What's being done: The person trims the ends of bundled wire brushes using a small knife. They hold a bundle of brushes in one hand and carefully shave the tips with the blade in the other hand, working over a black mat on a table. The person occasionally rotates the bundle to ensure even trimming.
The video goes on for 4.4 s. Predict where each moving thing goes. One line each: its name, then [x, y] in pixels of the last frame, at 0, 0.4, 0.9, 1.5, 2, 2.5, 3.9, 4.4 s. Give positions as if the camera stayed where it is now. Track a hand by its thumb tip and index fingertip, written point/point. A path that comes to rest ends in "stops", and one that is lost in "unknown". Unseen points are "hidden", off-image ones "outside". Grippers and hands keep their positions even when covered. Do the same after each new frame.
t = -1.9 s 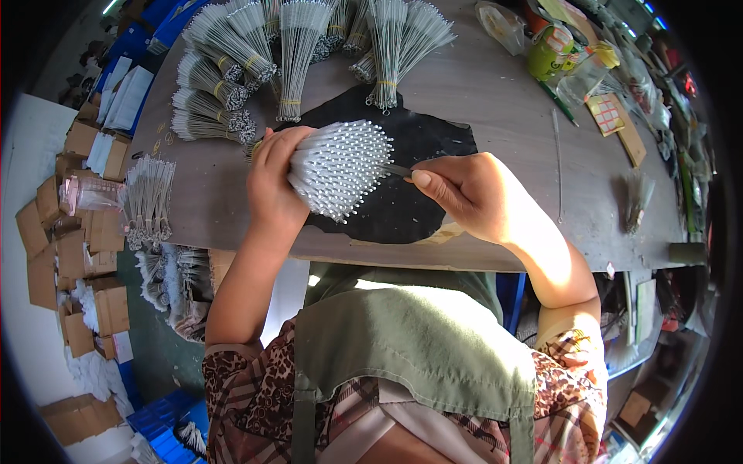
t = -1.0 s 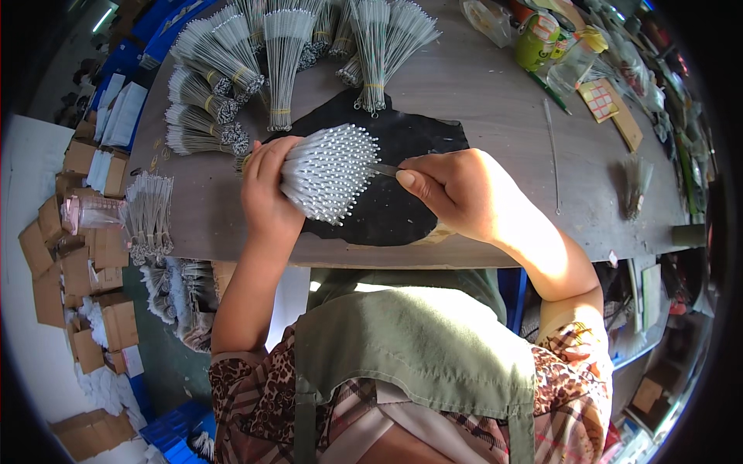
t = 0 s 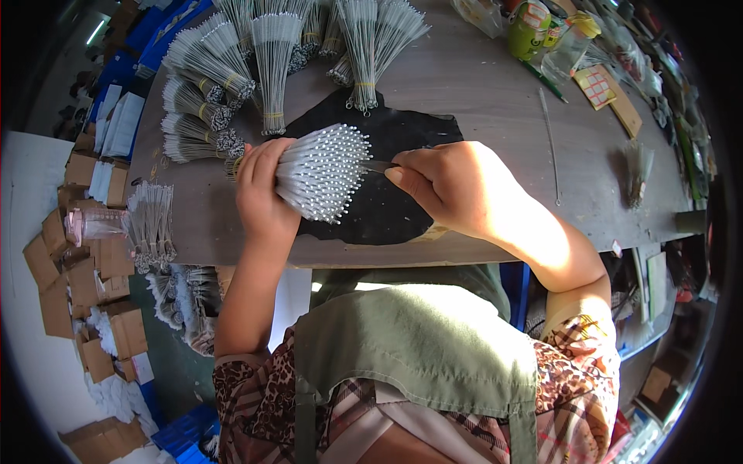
small red-handled snips: [381, 167] [382, 169] [383, 161] [379, 164] [380, 162] [379, 167] [389, 181] [388, 169]
left hand: [304, 167]/[291, 141] [304, 172]/[292, 144] [316, 185]/[304, 154] [314, 186]/[308, 155] [311, 187]/[304, 154] [308, 188]/[307, 157] [297, 173]/[293, 143] [299, 170]/[287, 141]
right hand: [394, 175]/[412, 174] [400, 177]/[416, 171] [398, 173]/[412, 156] [400, 174]/[406, 155] [395, 172]/[422, 161] [395, 174]/[423, 166] [396, 175]/[397, 211] [403, 163]/[394, 197]

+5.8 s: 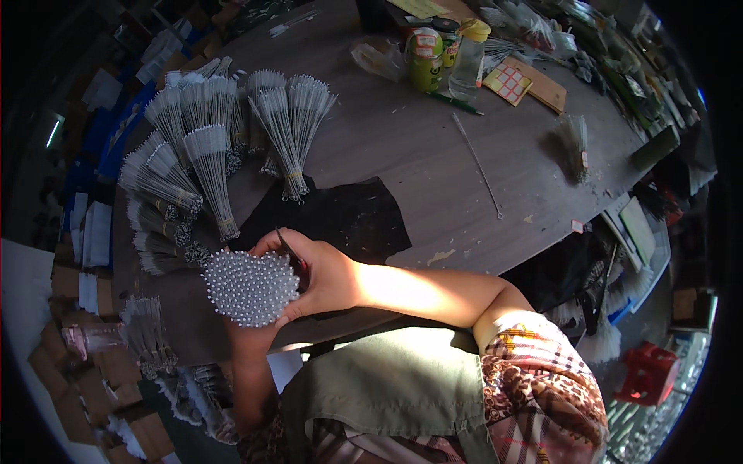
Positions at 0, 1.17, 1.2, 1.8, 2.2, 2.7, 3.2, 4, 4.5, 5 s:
bundle of white-tipped wire brushes: [251, 287] [264, 236] [265, 236] [248, 250] [247, 268] [250, 271] [252, 270] [248, 273] [253, 274] [257, 273]
small red-handled snips: [295, 258] [311, 225] [316, 225] [321, 275] [322, 271] [319, 274] [318, 271] [319, 257] [317, 261] [308, 242]
left hand: [297, 305]/[251, 258] [271, 235]/[262, 215] [271, 235]/[260, 215] [247, 266]/[225, 235] [246, 276]/[234, 246] [247, 277]/[239, 247] [249, 278]/[243, 248] [237, 273]/[244, 249] [241, 273]/[249, 254] [249, 281]/[249, 249]
right hand: [285, 331]/[257, 256] [293, 278]/[277, 202] [294, 272]/[281, 201] [334, 280]/[334, 282] [345, 277]/[331, 250] [343, 279]/[328, 254] [339, 280]/[341, 251] [338, 266]/[333, 238] [337, 268]/[333, 238] [329, 256]/[322, 220]

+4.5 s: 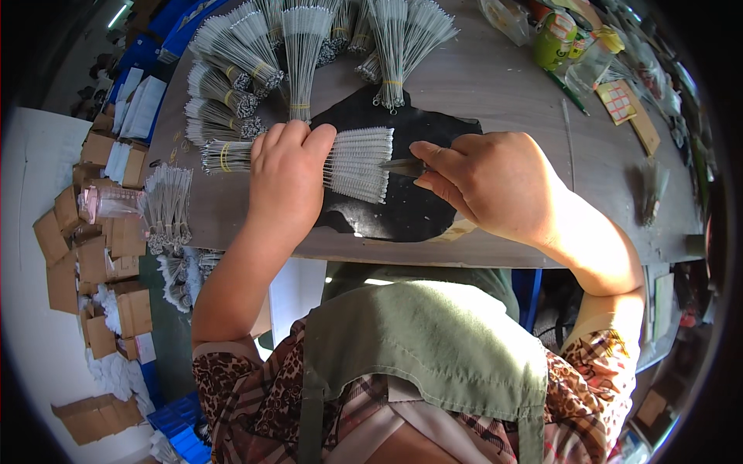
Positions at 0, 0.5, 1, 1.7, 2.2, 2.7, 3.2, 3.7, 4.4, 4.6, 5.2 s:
bundle of white-tipped wire brushes: [323, 161] [325, 162] [317, 142] [327, 147] [339, 175] [350, 180] [350, 178] [351, 177] [343, 175] stops
small red-handled snips: [410, 168] [409, 144] [404, 132] [405, 131] [399, 147] [398, 163] [397, 151] [408, 155] [400, 181] [401, 182] [398, 177]
left hand: [310, 156]/[328, 138] [312, 169]/[328, 134] [323, 138]/[328, 120] [313, 137]/[322, 116] [337, 166]/[333, 135] [336, 161]/[344, 136] [351, 171]/[346, 137] [347, 168]/[344, 134] [340, 162]/[330, 128] stops
right hand: [432, 183]/[435, 151] [428, 167]/[433, 128] [411, 130]/[385, 131] [414, 133]/[388, 134] [419, 146]/[419, 161] [412, 166]/[422, 178] [413, 155]/[418, 165] [423, 148]/[428, 190] [421, 173]/[424, 228] [419, 174]/[424, 228] [415, 171]/[421, 222]

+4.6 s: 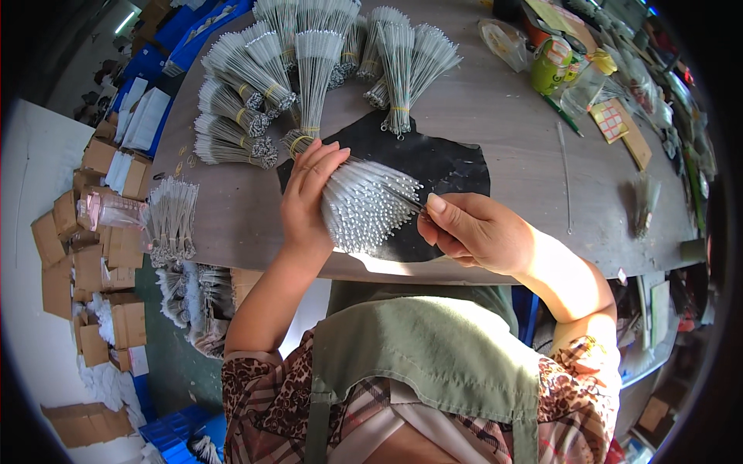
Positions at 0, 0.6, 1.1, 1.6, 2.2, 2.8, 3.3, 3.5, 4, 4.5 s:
bundle of white-tipped wire brushes: [358, 197] [359, 197] [354, 177] [342, 167] [332, 164] [336, 164] [344, 155] [350, 145] [345, 144] [361, 148]
small red-handled snips: [414, 204] [412, 199] [423, 167] [415, 168] [414, 176] [431, 135] [410, 134] [423, 117] [573, 19] [490, 106]
left hand: [353, 185]/[345, 152] [355, 184]/[348, 154] [345, 171]/[347, 147] [336, 166]/[335, 145] [345, 173]/[337, 140] [376, 196]/[364, 158] [378, 193]/[366, 157] [380, 183]/[367, 150] [374, 183]/[352, 151] [385, 180]/[374, 147]
right hand: [432, 197]/[435, 247] [428, 194]/[432, 241] [447, 163]/[427, 210] [439, 169]/[425, 212] [435, 173]/[419, 216] [397, 145]/[393, 141] [387, 141]/[384, 127] [391, 128]/[388, 122] [550, 9]/[548, 16] [466, 126]/[463, 96]

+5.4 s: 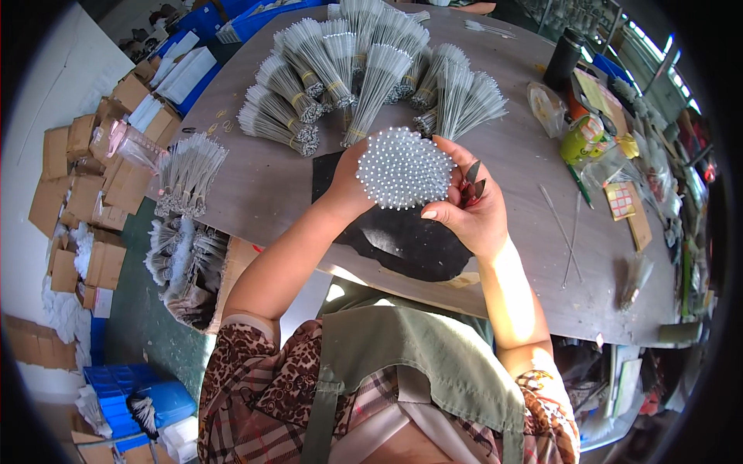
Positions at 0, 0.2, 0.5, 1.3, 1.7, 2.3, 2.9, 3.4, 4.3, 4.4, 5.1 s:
bundle of white-tipped wire brushes: [404, 169] [404, 169] [404, 164] [396, 145] [378, 228] [284, 212] [282, 230] [317, 207] [352, 60] [347, 62] [376, 67]
small red-handled snips: [471, 187] [472, 185] [471, 179] [467, 162] [415, 160] [528, 261] [515, 274] [504, 254] outside outside [489, 14]
left hand: [397, 153]/[410, 145] [389, 149]/[407, 143] [392, 150]/[403, 139] [411, 173]/[407, 141] [374, 236]/[387, 220] [283, 195]/[290, 204] [285, 221]/[285, 222] [297, 182]/[330, 188] [364, 68]/[382, 84] [359, 68]/[379, 85] [386, 84]/[400, 111]
right hand: [420, 219]/[439, 144] [420, 215]/[439, 144] [419, 209]/[438, 140] [424, 180]/[435, 122] [395, 178]/[404, 155] [534, 254]/[528, 237] [521, 272]/[521, 257] [511, 256]/[512, 244] outside/[429, 18] [412, 3]/[423, 19] [457, 11]/[456, 28]

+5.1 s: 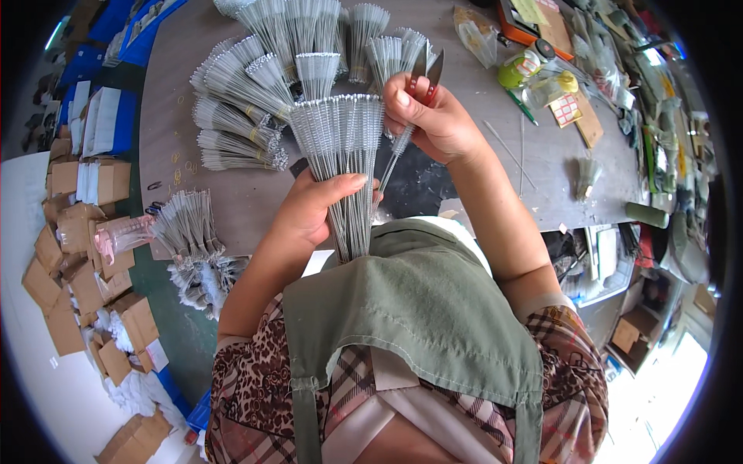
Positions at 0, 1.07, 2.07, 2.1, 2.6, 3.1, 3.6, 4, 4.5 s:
bundle of white-tipped wire brushes: [345, 169] [346, 216] [357, 237] [356, 237] [356, 237] [351, 238] [352, 237] [355, 234] [352, 228]
small red-handled snips: [425, 79] [388, 133] [425, 149] [423, 150] [442, 158] [436, 151] [445, 161] [443, 161] [438, 149]
left hand: [355, 175]/[367, 175] [340, 215]/[343, 214] [377, 243]/[377, 225] [375, 244]/[376, 226] [371, 243]/[377, 228] [363, 246]/[371, 226] [366, 246]/[374, 228] [369, 240]/[376, 221] [366, 235]/[374, 216]
right hand: [396, 97]/[395, 98] [363, 161]/[366, 151] [394, 170]/[399, 176] [390, 173]/[396, 177] [403, 178]/[409, 178] [392, 181]/[393, 172] [401, 189]/[406, 188] [404, 191]/[395, 172] [403, 169]/[403, 170]

